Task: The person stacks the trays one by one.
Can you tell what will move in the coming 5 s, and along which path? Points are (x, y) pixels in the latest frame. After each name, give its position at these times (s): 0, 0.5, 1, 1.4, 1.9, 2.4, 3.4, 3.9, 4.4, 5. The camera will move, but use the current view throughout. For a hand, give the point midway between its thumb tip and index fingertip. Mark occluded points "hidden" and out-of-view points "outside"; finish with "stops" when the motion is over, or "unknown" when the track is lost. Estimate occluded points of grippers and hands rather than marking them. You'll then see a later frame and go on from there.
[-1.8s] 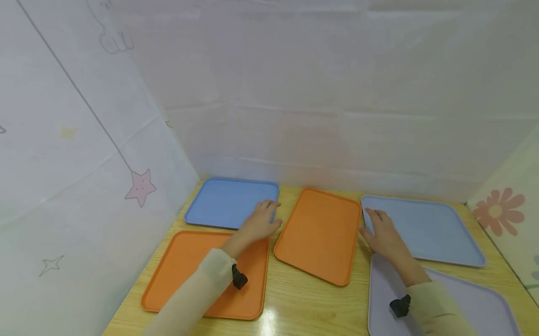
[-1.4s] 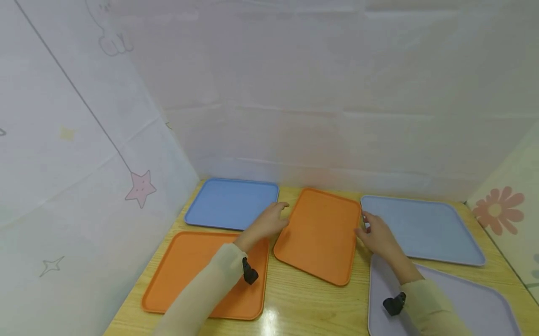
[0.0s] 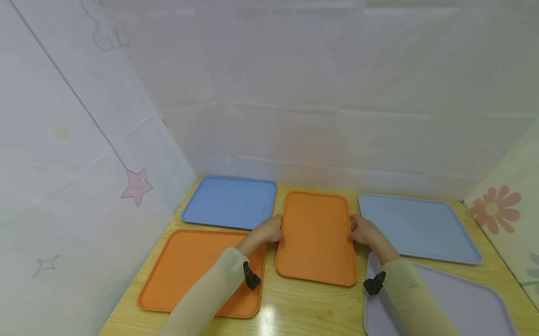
orange tray: (207, 271) (207, 271) (207, 271) (207, 271) (207, 271) (207, 271) (208, 272) (207, 270) (209, 262) (246, 229)
left hand: (277, 227) (276, 227) (246, 221) (192, 227) (162, 243) (155, 253) (151, 257) (149, 255) (149, 247) (185, 233)
right hand: (343, 228) (342, 228) (342, 230) (342, 230) (341, 231) (341, 232) (341, 231) (342, 231) (345, 229) (325, 238)

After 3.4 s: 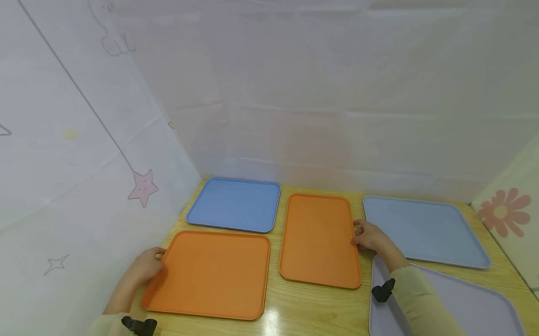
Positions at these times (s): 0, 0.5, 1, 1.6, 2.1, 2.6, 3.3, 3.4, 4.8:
orange tray: (212, 273) (211, 271) (214, 263) (250, 231) (285, 217) (296, 216) (305, 216) (306, 218) (312, 240)
left hand: (157, 258) (154, 255) (154, 247) (190, 234) (227, 228) (243, 229) (256, 236) (256, 236) (270, 224)
right hand: (346, 233) (346, 233) (350, 231) (329, 240) (312, 243) (320, 237) (329, 234) (333, 234) (344, 232)

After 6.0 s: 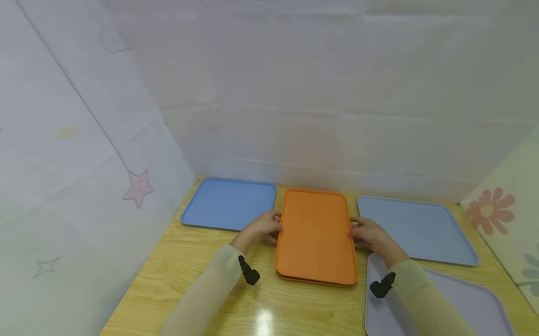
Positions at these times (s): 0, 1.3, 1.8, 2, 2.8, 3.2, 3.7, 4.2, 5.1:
lavender tray: (438, 302) (438, 302) (438, 302) (438, 302) (438, 302) (435, 306) (436, 303) (419, 289) (354, 248)
left hand: (277, 222) (276, 234) (275, 235) (275, 236) (275, 238) (275, 237) (275, 237) (275, 237) (279, 232)
right hand: (342, 228) (358, 234) (396, 253) (413, 261) (437, 277) (441, 276) (445, 269) (437, 258) (386, 245)

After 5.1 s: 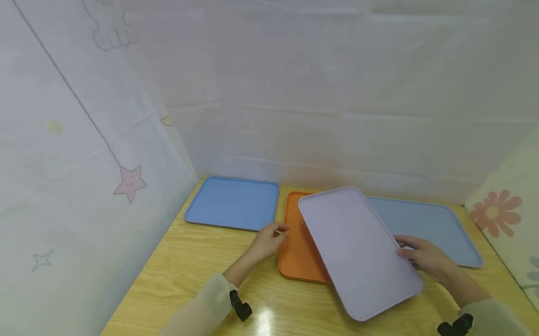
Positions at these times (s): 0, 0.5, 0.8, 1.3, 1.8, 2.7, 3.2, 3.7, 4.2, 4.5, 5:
lavender tray: (356, 248) (340, 238) (332, 236) (322, 236) stops
right hand: (388, 245) (372, 245) (364, 248) (353, 242) (351, 229) (346, 229) (345, 231) (346, 231) (347, 231) (357, 229) (394, 229)

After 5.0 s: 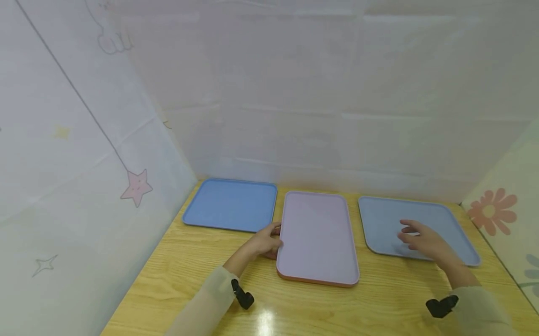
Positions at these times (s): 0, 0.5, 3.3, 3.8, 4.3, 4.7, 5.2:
pale blue tray: (417, 230) (417, 230) hidden hidden hidden (374, 223) (344, 220)
left hand: (276, 233) (276, 233) (276, 233) (277, 233) (276, 232) (284, 222) (288, 220)
right hand: (392, 228) (432, 231) unknown

